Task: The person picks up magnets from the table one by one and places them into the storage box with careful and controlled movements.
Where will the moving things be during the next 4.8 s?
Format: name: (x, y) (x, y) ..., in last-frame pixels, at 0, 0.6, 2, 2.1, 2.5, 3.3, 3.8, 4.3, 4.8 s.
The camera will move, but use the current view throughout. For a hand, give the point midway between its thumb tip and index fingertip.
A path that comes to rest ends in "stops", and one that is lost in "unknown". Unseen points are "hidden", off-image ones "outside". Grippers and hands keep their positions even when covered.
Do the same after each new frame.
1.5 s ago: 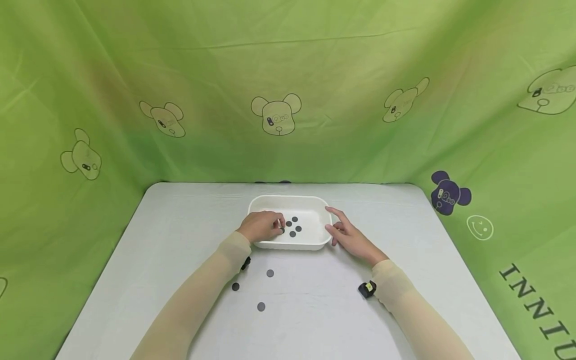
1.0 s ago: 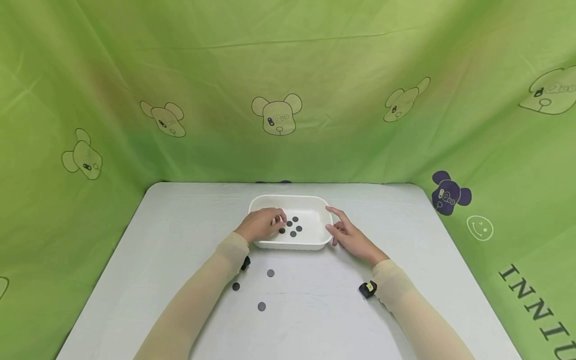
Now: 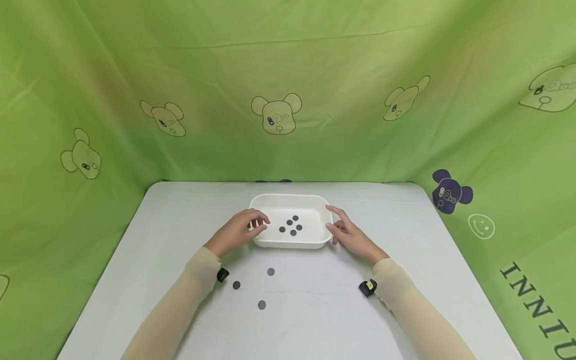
left hand: (282, 226) (269, 240) (256, 282) (255, 283) (253, 287) stops

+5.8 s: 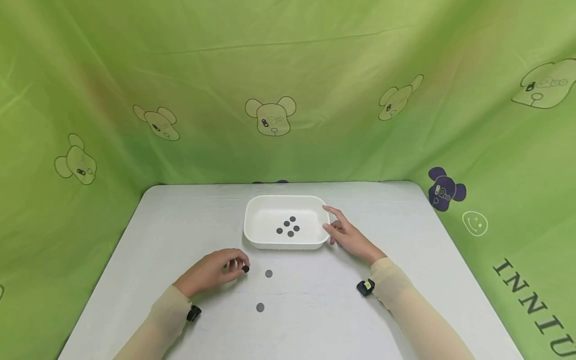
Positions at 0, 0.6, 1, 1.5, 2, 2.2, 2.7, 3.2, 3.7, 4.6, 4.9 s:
small dark round magnet: (246, 269) (253, 248) (263, 232) (271, 221) (275, 217) (277, 216) (280, 216) stops
left hand: (260, 269) (268, 249) (278, 234) (286, 223) (290, 218) (293, 216) stops

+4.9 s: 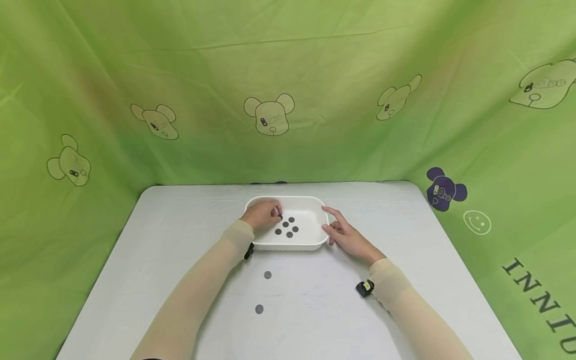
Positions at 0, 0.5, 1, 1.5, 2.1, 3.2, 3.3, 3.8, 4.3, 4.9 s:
left hand: (296, 218) (295, 218) (294, 217) (295, 217) (287, 218) (267, 240) (267, 244) (274, 257) (279, 266) (283, 271)

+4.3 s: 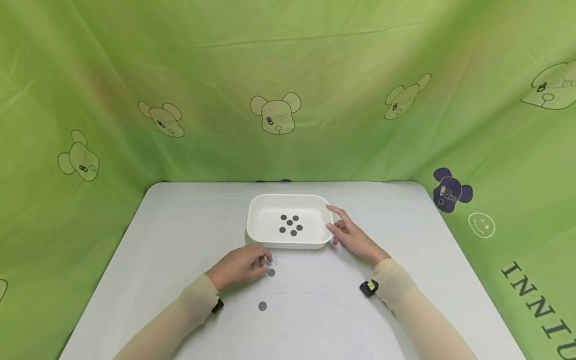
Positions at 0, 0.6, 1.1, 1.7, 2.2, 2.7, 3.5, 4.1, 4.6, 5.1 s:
small dark round magnet: (271, 273) (271, 273) (272, 272) (272, 272) (273, 273) (273, 273) (273, 268) (271, 254) (272, 239) (276, 226)
left hand: (283, 266) (288, 270) (287, 272) (288, 273) (288, 274) (289, 276) (288, 269) (287, 256) (287, 240) (291, 228)

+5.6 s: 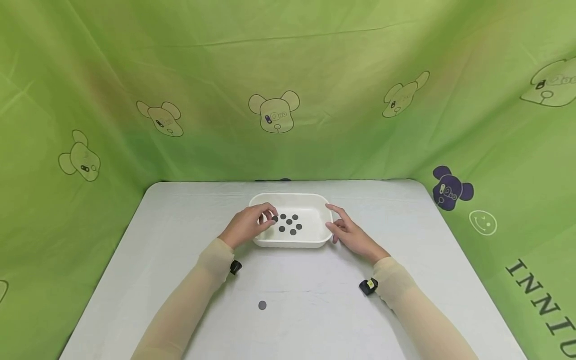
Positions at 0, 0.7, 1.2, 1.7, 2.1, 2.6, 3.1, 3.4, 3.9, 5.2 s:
left hand: (291, 221) (291, 219) (293, 221) (295, 221) (295, 221) (295, 221) (294, 222) (294, 221) (295, 219) (282, 227)

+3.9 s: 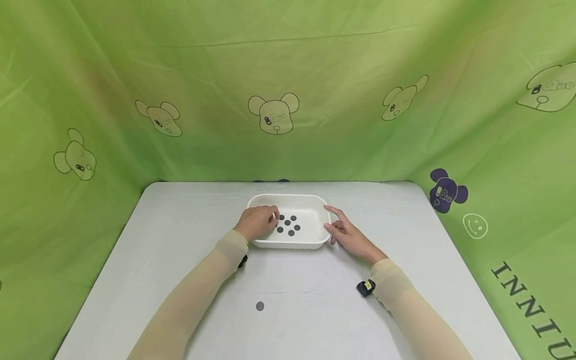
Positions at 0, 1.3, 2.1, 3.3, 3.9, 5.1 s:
left hand: (293, 220) (280, 228) (275, 256) (275, 303) stops

